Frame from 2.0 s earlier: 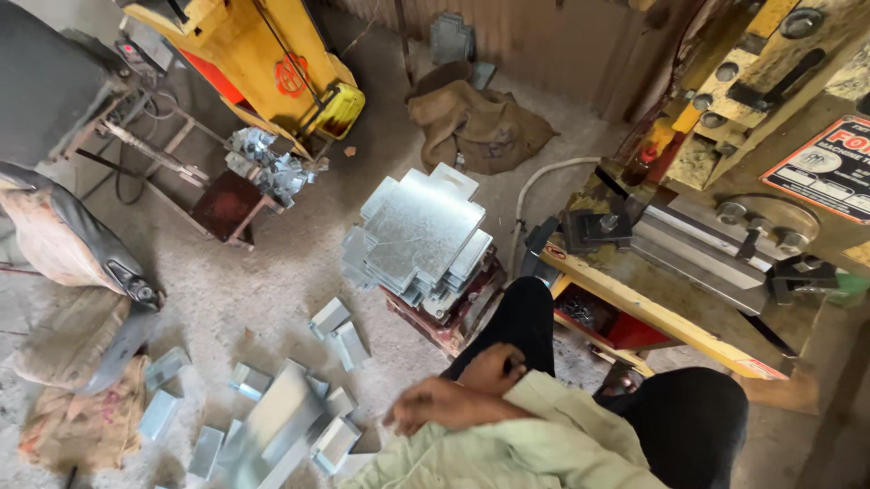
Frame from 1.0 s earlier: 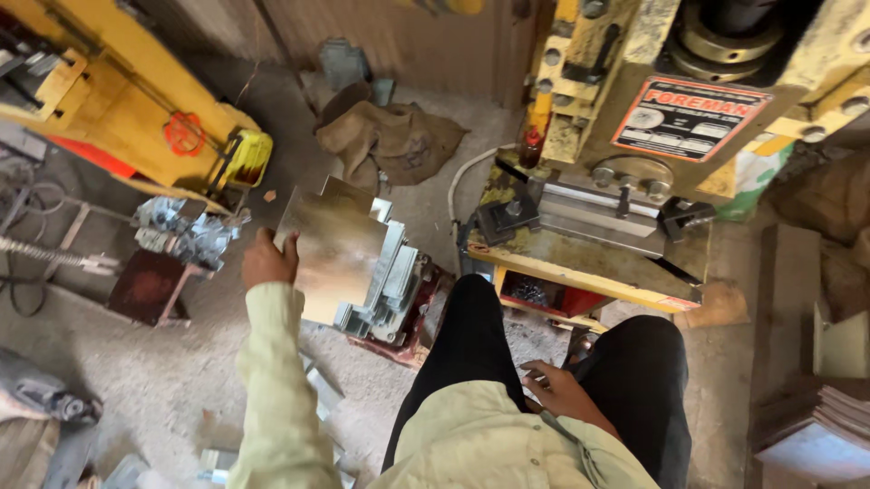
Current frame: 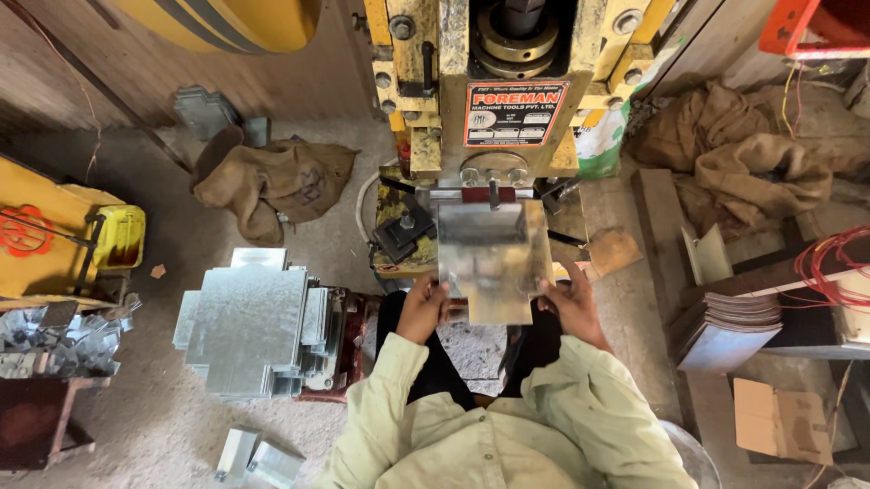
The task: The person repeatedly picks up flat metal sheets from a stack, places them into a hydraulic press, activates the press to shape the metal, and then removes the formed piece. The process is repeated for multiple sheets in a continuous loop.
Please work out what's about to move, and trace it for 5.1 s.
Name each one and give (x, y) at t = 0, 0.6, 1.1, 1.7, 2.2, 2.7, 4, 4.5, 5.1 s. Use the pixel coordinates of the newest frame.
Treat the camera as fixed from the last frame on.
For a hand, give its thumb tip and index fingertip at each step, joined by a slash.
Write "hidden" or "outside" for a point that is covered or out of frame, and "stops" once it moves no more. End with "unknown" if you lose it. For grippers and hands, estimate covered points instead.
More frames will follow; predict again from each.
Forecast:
notched galvanized metal sheet: (493, 258) (484, 252) (470, 233) (479, 255) (473, 233) (470, 232) (467, 234) (471, 217) (480, 234)
left hand: (448, 285)/(450, 281) (412, 263)/(435, 263) (395, 260)/(421, 255) (441, 280)/(438, 269) (422, 275)/(430, 270) (390, 256)/(426, 264) (435, 305)/(449, 299) (473, 233)/(475, 253) (441, 276)/(429, 251)
right hand: (543, 285)/(554, 256) (563, 258)/(538, 249) (531, 225)/(517, 227) (531, 301)/(525, 292) (527, 268)/(529, 247) (555, 241)/(536, 236) (488, 273)/(482, 276) (530, 268)/(501, 268) (505, 268)/(531, 229)

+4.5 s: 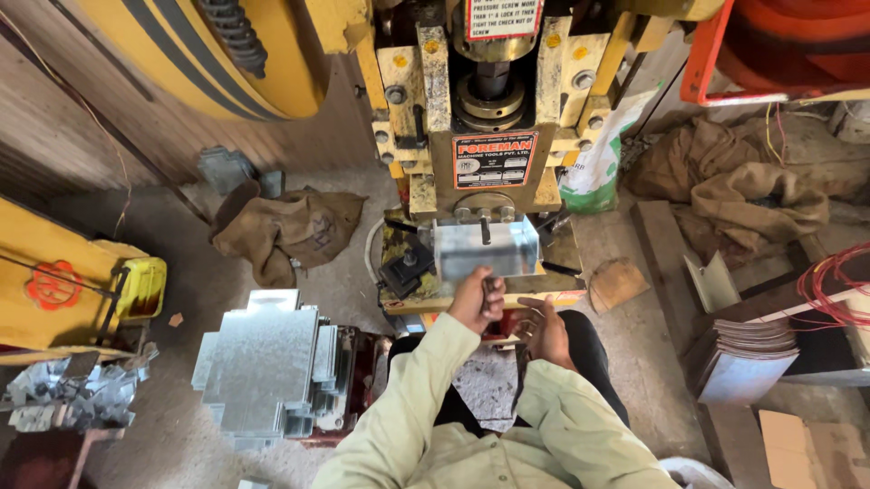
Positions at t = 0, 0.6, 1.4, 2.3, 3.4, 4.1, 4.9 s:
notched galvanized metal sheet: (485, 251) (494, 267) (492, 261) (506, 257) hidden hidden hidden
notched galvanized metal sheet: (262, 360) (262, 360) (262, 360) (262, 360) (262, 360) (250, 371) (507, 302)
left hand: (490, 266)/(493, 286) (461, 309)/(449, 285) (458, 285)/(438, 287) (477, 285)/(445, 245) (329, 344)/(307, 333) (218, 350)/(192, 356) (463, 331)/(468, 329)
right hand: (550, 298)/(521, 299) (523, 299)/(546, 260) (521, 286)/(544, 259) (544, 295)/(557, 264) (419, 456)/(404, 450) (518, 375)/(506, 371) (549, 330)/(565, 300)

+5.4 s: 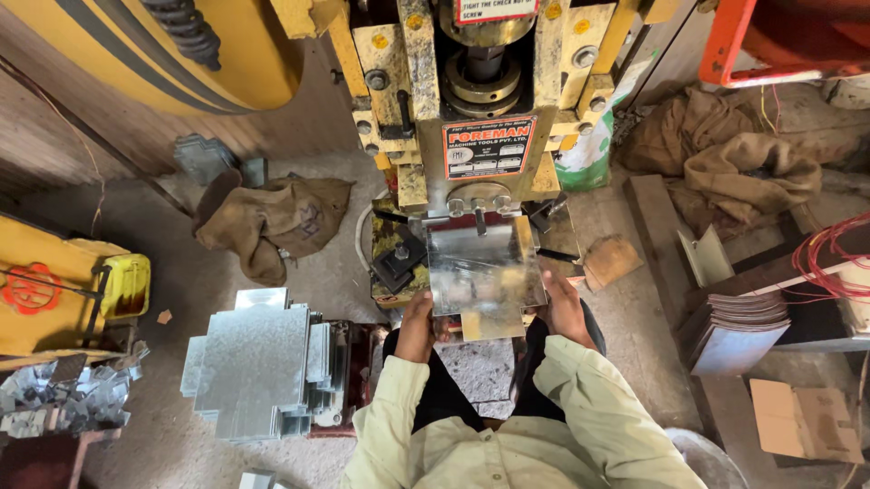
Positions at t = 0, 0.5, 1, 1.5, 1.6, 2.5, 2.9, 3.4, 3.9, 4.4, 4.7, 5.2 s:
notched galvanized metal sheet: (484, 272) (478, 250) (482, 270) (487, 275) (487, 275) (482, 258) (477, 254) (474, 259) (470, 244) (481, 263) (479, 247) (475, 239)
left hand: (427, 295)/(436, 292) (403, 293)/(434, 285) (454, 314)/(481, 299) (443, 312)/(442, 298) (439, 311)/(441, 302) (404, 289)/(436, 285) (441, 293)/(437, 278) (445, 322)/(461, 319) (472, 271)/(474, 290) (429, 293)/(432, 276) (446, 277)/(432, 254) (443, 270)/(411, 253)
right hand: (547, 275)/(537, 261) (559, 252)/(531, 253) (501, 347)/(491, 348) (540, 313)/(546, 285) (547, 307)/(548, 279) (544, 246)/(527, 251) (499, 298)/(497, 293) (493, 295)/(487, 293) (539, 293)/(511, 297) (513, 288)/(534, 250) (507, 275)/(525, 239) (503, 268)/(539, 230)

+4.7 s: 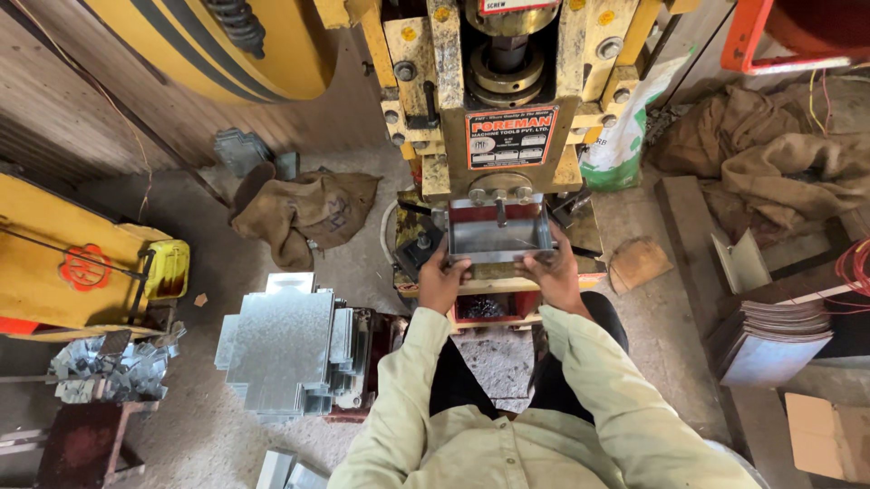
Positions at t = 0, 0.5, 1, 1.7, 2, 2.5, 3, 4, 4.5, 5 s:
notched galvanized metal sheet: (499, 234) (495, 226) (521, 276) hidden hidden hidden hidden hidden hidden hidden
notched galvanized metal sheet: (279, 341) (279, 341) (279, 341) (276, 345) (252, 362) (441, 323) (498, 266) (497, 241) (506, 275) (501, 260)
left hand: (466, 264)/(453, 241) (463, 257)/(431, 240) (480, 333)/(467, 311) (293, 318)/(257, 313) (231, 355)/(192, 371) (390, 313)/(384, 307) (456, 291)/(455, 289) (426, 257)/(463, 258) (480, 295)/(477, 277) (451, 297)/(461, 299)
right hand: (527, 263)/(546, 226) (523, 255)/(560, 218) (565, 277)/(569, 267) (451, 387)/(430, 388) (504, 369)/(486, 370) (504, 368)/(496, 333) (553, 278)/(560, 254) (563, 228)/(559, 226) (553, 319)/(548, 308) (563, 280)/(560, 263)

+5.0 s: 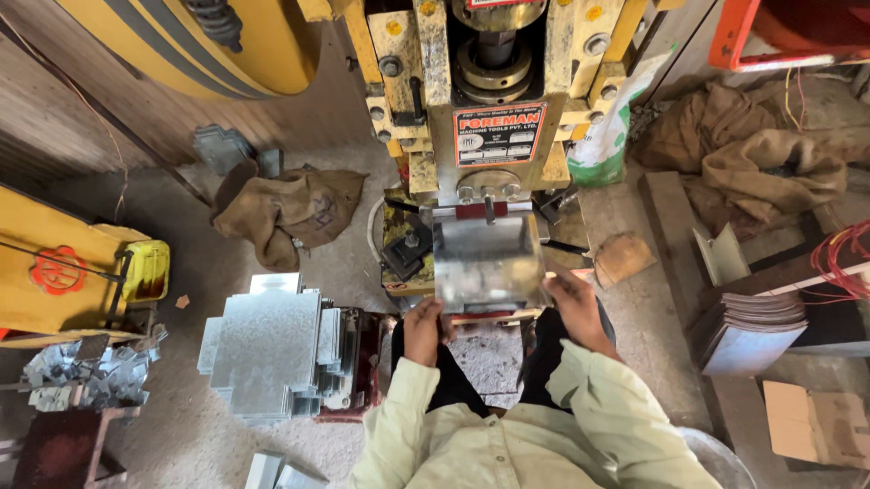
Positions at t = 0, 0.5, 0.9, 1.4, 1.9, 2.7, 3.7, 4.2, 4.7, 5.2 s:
notched galvanized metal sheet: (488, 264) (487, 258) (480, 247) (512, 251) (486, 250) (489, 230) (488, 233) (486, 228) (486, 228) (490, 211)
left hand: (438, 300)/(447, 301) (419, 280)/(449, 286) (413, 273)/(458, 292) (472, 292)/(468, 275) (450, 285)/(448, 266) (493, 252)/(501, 270) (452, 266)/(440, 241) (450, 259)/(436, 235) (450, 257)/(425, 256) (463, 258)/(431, 222)
right hand: (548, 282)/(545, 266) (565, 257)/(545, 256) (540, 240)/(531, 240) (526, 287)/(541, 272) (504, 286)/(494, 293) (530, 277)/(515, 281) (516, 261)/(536, 226) (521, 254)/(535, 225) (521, 254)/(541, 229) (527, 240)/(537, 212)

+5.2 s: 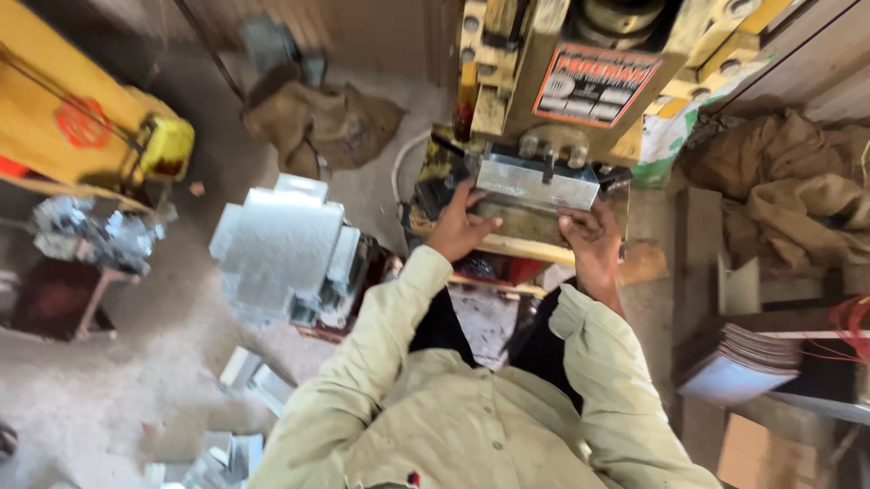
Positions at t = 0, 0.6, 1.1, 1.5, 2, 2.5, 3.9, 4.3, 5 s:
notched galvanized metal sheet: (537, 185) (445, 264) hidden hidden hidden hidden hidden hidden hidden
notched galvanized metal sheet: (280, 247) (280, 247) (272, 281) (244, 287) (478, 284) (524, 243) (518, 225) stops
left hand: (496, 225)/(473, 183) (485, 327)/(485, 315) (299, 252)/(265, 241) (227, 277)/(186, 286) (434, 266)/(427, 261) (470, 258)/(469, 258) (493, 265)/(499, 244) (467, 259)/(467, 252) (447, 235)/(472, 251)
right hand: (567, 223)/(583, 198) (491, 287)/(502, 265) (442, 349)/(428, 340) (531, 344)/(519, 339) (512, 333)/(507, 300) (560, 276)/(581, 247) (506, 353)/(492, 350) (557, 284)/(572, 255) (592, 255)/(574, 258)

